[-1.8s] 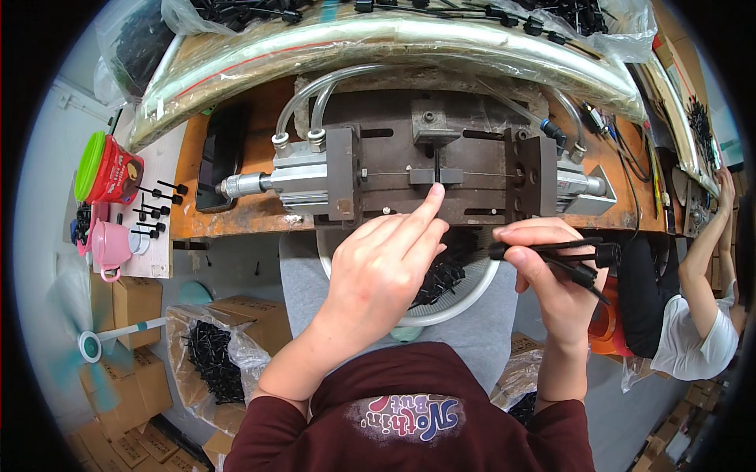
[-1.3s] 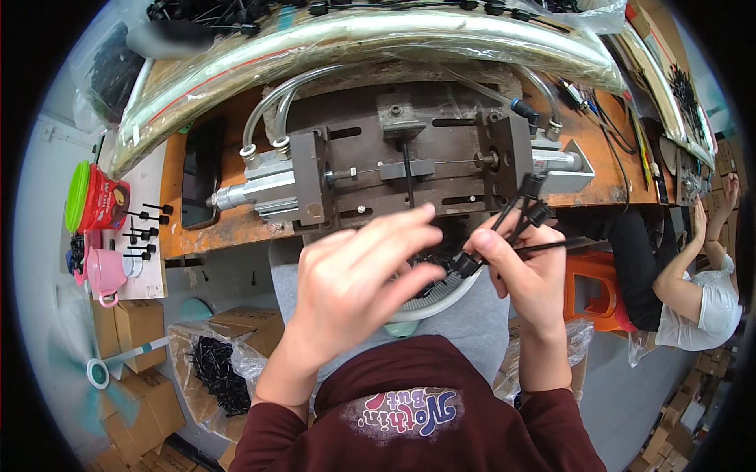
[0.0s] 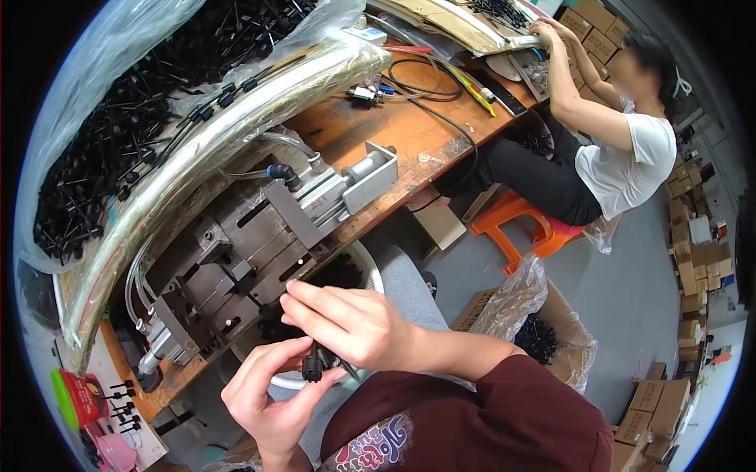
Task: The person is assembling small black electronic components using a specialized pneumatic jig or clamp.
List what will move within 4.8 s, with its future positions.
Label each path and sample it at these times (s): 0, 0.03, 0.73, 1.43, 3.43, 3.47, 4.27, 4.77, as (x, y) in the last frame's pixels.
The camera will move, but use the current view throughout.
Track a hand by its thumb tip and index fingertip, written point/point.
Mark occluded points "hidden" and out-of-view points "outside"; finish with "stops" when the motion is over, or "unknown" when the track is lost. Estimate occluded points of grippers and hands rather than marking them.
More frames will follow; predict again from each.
bunch of black plastic wands: (334, 359) (336, 358) (594, 15) (476, 140) (371, 224) (369, 225) (313, 273) (395, 248)
black plastic wand: (312, 361) (315, 359) (273, 315) (248, 309) hidden hidden hidden hidden
black plastic wand: hidden hidden hidden hidden (232, 278) (232, 277) (242, 300) hidden
black plastic wand: hidden hidden hidden hidden hidden hidden (326, 355) (232, 270)
left hand: (332, 369)/(298, 338) (333, 372)/(301, 341) (311, 355)/(289, 341) (276, 349)/(258, 331) (282, 326)/(267, 312) (280, 324)/(266, 310) (336, 384)/(311, 349) (273, 323)/(258, 307)
right hand: (310, 324)/(299, 296) (312, 325)/(297, 296) (600, 3)/(591, 7) (455, 136)/(448, 160) (353, 243)/(341, 236) (352, 245)/(340, 237) (307, 300)/(286, 291) (415, 255)/(384, 236)

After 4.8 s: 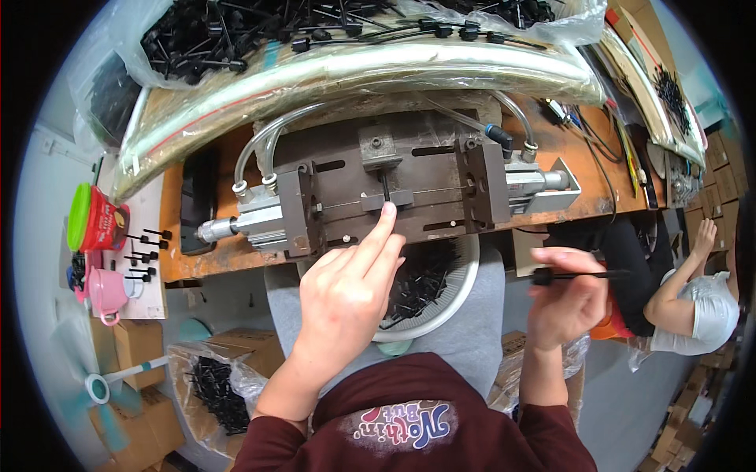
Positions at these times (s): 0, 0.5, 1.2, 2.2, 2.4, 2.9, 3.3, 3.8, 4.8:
bunch of black plastic wands: (567, 276) (628, 325) (484, 300) (383, 276) (333, 247) (385, 242) (386, 191) (392, 185) hidden
bunch of black plastic wands: hidden hidden hidden hidden hidden hidden hidden (406, 34) (383, 36)
left hand: (395, 268)/(394, 245) (393, 263)/(393, 243) (443, 346)/(464, 339) (379, 302)/(392, 287) (332, 290)/(341, 271) (379, 295)/(397, 276) (390, 274)/(395, 254) (403, 261)/(402, 243) (391, 339)/(390, 325)
right hand: (585, 294)/(558, 259) (633, 364)/(645, 312) (475, 312)/(465, 311) (706, 273)/(736, 287) (699, 263)/(722, 268) unknown

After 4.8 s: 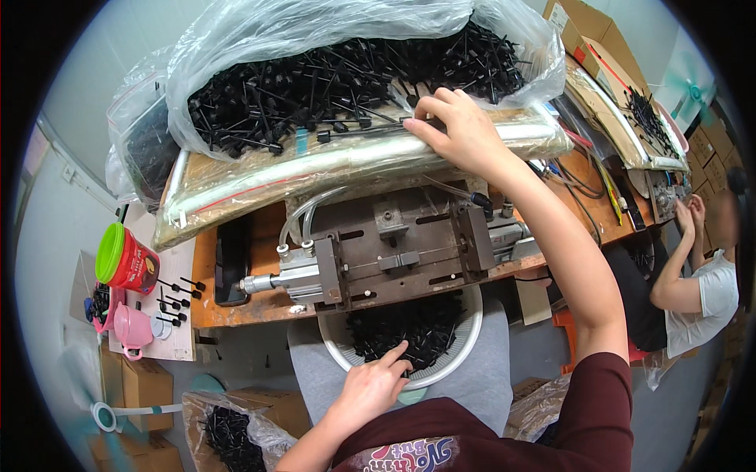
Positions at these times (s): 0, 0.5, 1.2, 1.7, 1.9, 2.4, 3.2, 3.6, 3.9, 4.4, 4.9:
bunch of black plastic wands: (384, 123) (399, 115) (417, 293) (424, 311) (421, 313) (413, 325) (382, 351) (352, 352) (342, 345) (341, 340) (312, 330)
black plastic wand: hidden hidden hidden hidden hidden hidden (477, 316) (425, 303) (402, 268) (399, 251) (403, 255)
left hand: (405, 382)/(403, 369) (420, 381)/(414, 353) (352, 302)/(455, 271) (396, 305)/(435, 313) (400, 307)/(433, 314) (379, 312)/(406, 326) (404, 326)/(412, 325) (375, 332)/(385, 332) (353, 325)/(378, 330) (345, 319)/(371, 329) (307, 308)/(340, 303)
right hand: (406, 126)/(421, 119) (425, 115)/(439, 116) (416, 317)/(416, 297) (425, 390)/(411, 348) (426, 371)/(415, 345) (421, 376)/(411, 348) (424, 364)/(445, 345) (420, 326)/(422, 308) (415, 316)/(409, 297) (416, 308)/(407, 287) (412, 316)/(404, 293)

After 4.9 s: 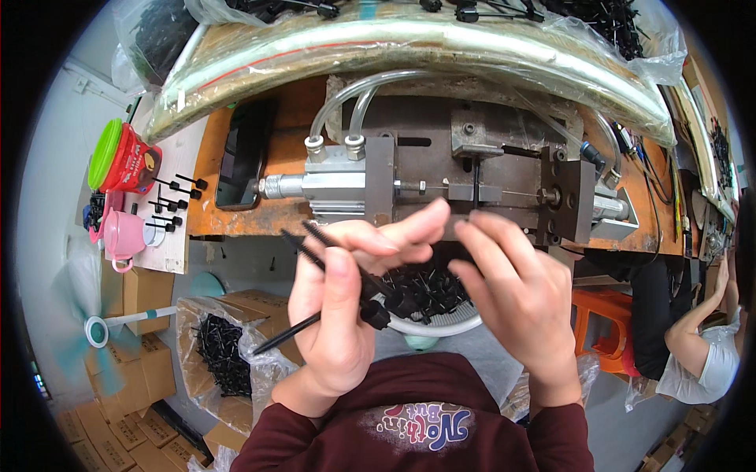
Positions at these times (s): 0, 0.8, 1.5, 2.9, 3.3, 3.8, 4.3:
bunch of black plastic wands: (337, 283) (360, 295) (398, 317) (408, 258) (435, 297) (468, 198) (472, 176)
black plastic wand: hidden (474, 179) (480, 222) hidden hidden hidden hidden
left hand: (336, 251)/(389, 248) (377, 272)/(408, 271) (427, 265)/(459, 261) (405, 319)/(395, 288) (445, 369)/(424, 330) (467, 282)/(468, 261) (468, 259)/(470, 241)
right hand: (466, 271)/(468, 241) (474, 261)/(479, 245) (445, 348)/(451, 321) (647, 299)/(640, 295) (656, 269)/(649, 273) (684, 259)/(671, 259) (506, 7)/outside

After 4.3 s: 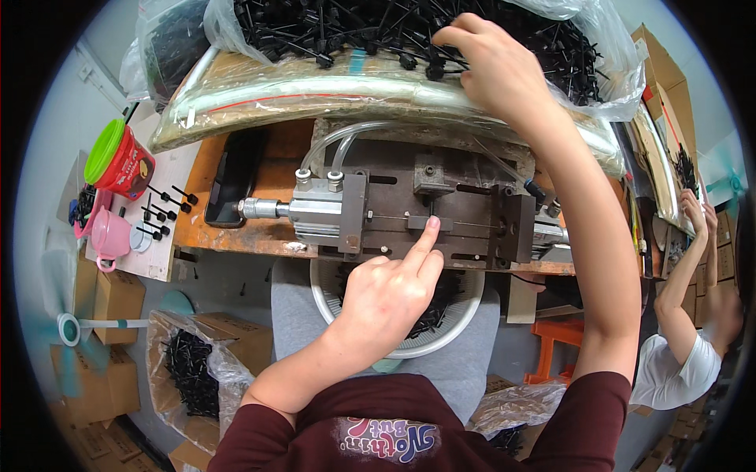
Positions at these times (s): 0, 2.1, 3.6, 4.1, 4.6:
bunch of black plastic wands: (439, 61) (520, 293) (507, 319) (521, 316) (551, 291)
black plastic wand: hidden hidden (428, 214) (429, 237) hidden
black plastic wand: hidden hidden hidden (493, 316) (413, 264)
left hand: (426, 281)/(428, 264) (422, 291)/(427, 271) (409, 271)/(409, 255) (419, 321)/(426, 265) (418, 320)/(416, 291)
right hand: (472, 64)/(443, 37) (528, 322)/(536, 287) (491, 321)/(496, 309) (514, 323)/(521, 309) (559, 312)/(581, 277)

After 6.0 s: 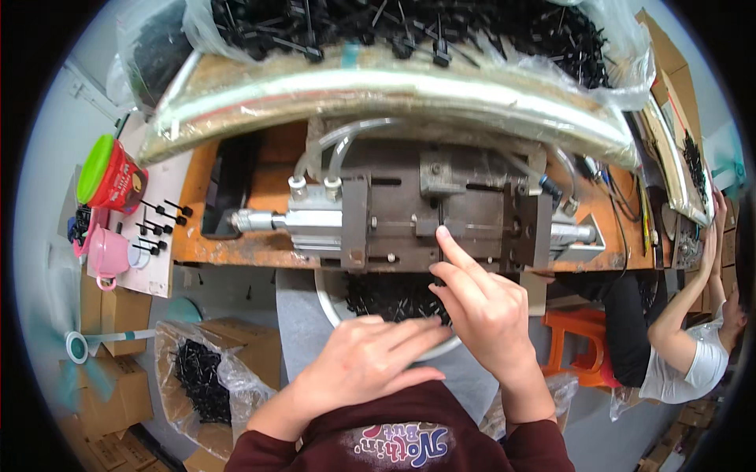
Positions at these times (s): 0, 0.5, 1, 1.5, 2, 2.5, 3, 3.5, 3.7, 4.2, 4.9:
bunch of black plastic wands: (442, 219) (431, 238) hidden hidden hidden hidden hidden hidden hidden hidden hidden
bunch of black plastic wands: hidden hidden (420, 32) (447, 30) (410, 32) (491, 2) (567, 54) (534, 271) (562, 268) (542, 288) (531, 245)
black plastic wand: hidden hidden hidden hidden hidden hidden hidden (450, 329) (441, 251) (442, 211) hidden
left hand: (438, 374)/(443, 330) (426, 367)/(427, 341) (420, 370)/(421, 351) (425, 370)/(426, 352) (426, 374)/(426, 355) (424, 385)/(428, 366) (421, 329)/(416, 287) (439, 374)/(440, 324) (443, 315)/(440, 285) (443, 283)/(439, 263) (437, 301)/(444, 275)
right hand: (443, 290)/(446, 275) (448, 220)/(464, 178) (388, 16)/outside (457, 42)/outside (436, 46)/(413, 19) outside (555, 89)/(551, 73) (545, 276)/(540, 254) (562, 278)/(572, 255) (515, 297)/(540, 291) (513, 282)/(538, 266)

